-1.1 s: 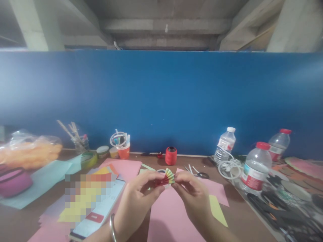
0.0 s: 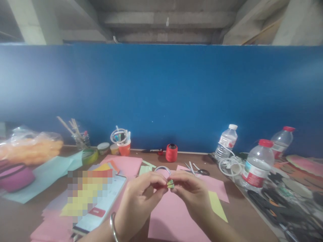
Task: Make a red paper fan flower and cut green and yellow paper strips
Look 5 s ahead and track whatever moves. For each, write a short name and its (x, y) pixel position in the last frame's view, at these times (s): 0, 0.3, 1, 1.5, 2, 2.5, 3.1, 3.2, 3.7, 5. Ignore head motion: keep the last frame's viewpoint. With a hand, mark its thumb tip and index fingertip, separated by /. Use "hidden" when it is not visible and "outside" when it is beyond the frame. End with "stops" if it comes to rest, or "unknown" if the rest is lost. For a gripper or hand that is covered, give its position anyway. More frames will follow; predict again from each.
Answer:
red pleated paper fan with yellow-green edges: (170, 184) (170, 185) (169, 186) (169, 184) (168, 184) (167, 189) (168, 195) (166, 200) (171, 198) (171, 206)
left hand: (163, 188)/(166, 188) (162, 188)/(166, 188) (161, 188)/(166, 189) (161, 187)/(164, 182) (161, 188)/(163, 187) (161, 190)/(160, 188) (159, 198)/(164, 192) (172, 211)/(172, 196) (164, 204)/(173, 204) (164, 212)/(171, 214)
right hand: (170, 188)/(171, 180) (171, 189)/(172, 185) (171, 190)/(171, 187) (178, 183)/(177, 189) (179, 184)/(176, 191) (178, 186)/(176, 194) (181, 193)/(177, 202) (179, 197)/(174, 206) (179, 196)/(175, 205) (170, 218)/(171, 204)

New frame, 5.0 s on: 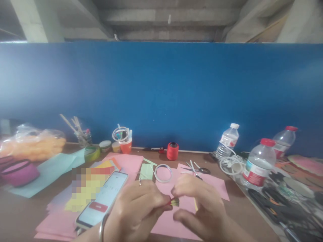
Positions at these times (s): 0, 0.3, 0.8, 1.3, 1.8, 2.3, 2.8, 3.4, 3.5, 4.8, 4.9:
red pleated paper fan with yellow-green edges: (173, 202) (168, 204) (174, 207) (174, 204) (169, 181) (168, 175) (160, 172) (163, 176) (163, 183) (170, 210) (170, 210)
red thread spool: (173, 151) (173, 151) (173, 151) (173, 151) (173, 151) (173, 151) (173, 151) (173, 151) (173, 151) (180, 151) (177, 160)
left hand: (165, 207)/(172, 209) (168, 202)/(173, 208) (170, 213)/(175, 207) (165, 203)/(171, 208) (165, 187)/(169, 180) (164, 178)/(168, 178) (157, 166)/(164, 167) (164, 168)/(165, 177) (167, 172)/(170, 186) (165, 197)/(168, 195) (163, 191)/(165, 183)
right hand: (172, 213)/(173, 199) (178, 203)/(174, 208) (186, 205)/(181, 210) (182, 202)/(179, 209) (177, 184)/(173, 171) (175, 180)/(176, 164) (173, 188)/(166, 181) (169, 192)/(161, 185) (165, 199)/(162, 191) (184, 148)/(187, 140) (185, 157)/(182, 144)

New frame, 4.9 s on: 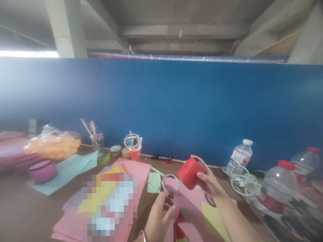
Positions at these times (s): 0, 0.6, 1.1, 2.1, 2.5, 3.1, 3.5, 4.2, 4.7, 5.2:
red thread spool: (190, 173) (170, 188) (171, 187) (163, 186) (162, 194) (165, 198) (171, 216) stops
black-handled scissors: (209, 198) (209, 198) (209, 198) (209, 198) (209, 198) (209, 198) (209, 198) (208, 190) (213, 191) (198, 209)
left hand: (174, 205)/(176, 196) (159, 190)/(167, 186) (160, 191)/(166, 186) (162, 196)/(156, 182) (168, 200)/(162, 182) (167, 203)/(153, 179) (213, 195)/(217, 201) (202, 189)/(207, 193) (198, 185)/(202, 190) (203, 190)/(208, 195)
right hand: (199, 171)/(194, 157) (180, 180)/(173, 173) (184, 180)/(181, 182) (236, 156)/(240, 161) (231, 161)/(230, 164) (216, 195)/(220, 205) (218, 190)/(220, 198) (214, 194)/(216, 196) (221, 198)/(220, 197) (199, 211)/(199, 205)

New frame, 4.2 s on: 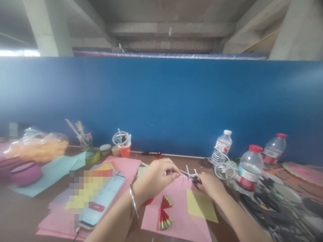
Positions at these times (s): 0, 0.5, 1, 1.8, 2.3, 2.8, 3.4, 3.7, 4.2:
black-handled scissors: (193, 179) (195, 178) (177, 194) hidden hidden (165, 190) (192, 184) stops
piece of red thread: hidden hidden hidden hidden hidden hidden (169, 176) (171, 175) (175, 172)
left hand: (177, 174)/(182, 177) (174, 171)/(177, 175) (177, 175)/(183, 179) (181, 179)/(187, 184) (180, 177)/(185, 183) (177, 172)/(182, 177) (165, 172)/(167, 177) (167, 177)/(168, 185) (163, 174)/(164, 178)
right hand: (198, 182)/(200, 183) (202, 184)/(202, 184) (181, 197)/(182, 192) (169, 183)/(171, 187) unknown

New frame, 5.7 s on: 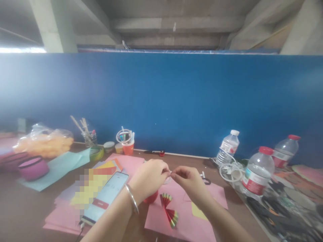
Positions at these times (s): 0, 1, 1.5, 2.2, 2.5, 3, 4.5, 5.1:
red pleated paper fan with yellow-green edges: (168, 210) (174, 185) (176, 175) (173, 166) (177, 169) (178, 169) (182, 170) (181, 170)
piece of red thread: (171, 173) (184, 168) (192, 163) (183, 167) (180, 167) (180, 168) (177, 168) (179, 168)
left hand: (168, 171)/(167, 179) (173, 210)/(173, 198) (173, 172)/(178, 171) (171, 166)/(175, 160) (173, 169)/(178, 162) (175, 170)/(180, 162) (169, 164)/(173, 167) (159, 157)/(164, 154)
right hand: (173, 173)/(173, 179) (183, 165)/(183, 170) (192, 160)/(191, 164) (186, 166)/(184, 172) (183, 167)/(182, 174) stops

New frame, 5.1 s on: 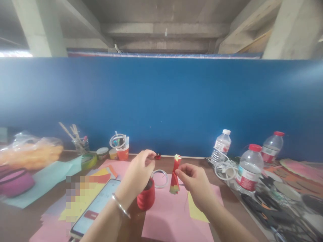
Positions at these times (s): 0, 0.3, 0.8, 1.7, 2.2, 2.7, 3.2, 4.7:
red pleated paper fan with yellow-green edges: (175, 174) (174, 175) (173, 176) (176, 212) (175, 215) (172, 176) (167, 168) (179, 173)
piece of red thread: (174, 172) (174, 173) (172, 174) (176, 199) (173, 200) (172, 174) (171, 170) (177, 171)
left hand: (153, 162)/(158, 158) (170, 171)/(171, 176) (169, 173)/(171, 179) (173, 207)/(173, 214) (172, 210)/(175, 216) (170, 174)/(172, 181) (169, 167)/(167, 174) (173, 170)/(176, 172)
right hand: (177, 170)/(177, 176) (177, 171)/(176, 177) (177, 171)/(174, 177) (181, 192)/(184, 196) (178, 197)/(180, 204) (180, 176)/(179, 185) (180, 175)/(174, 173) (179, 169)/(181, 177)

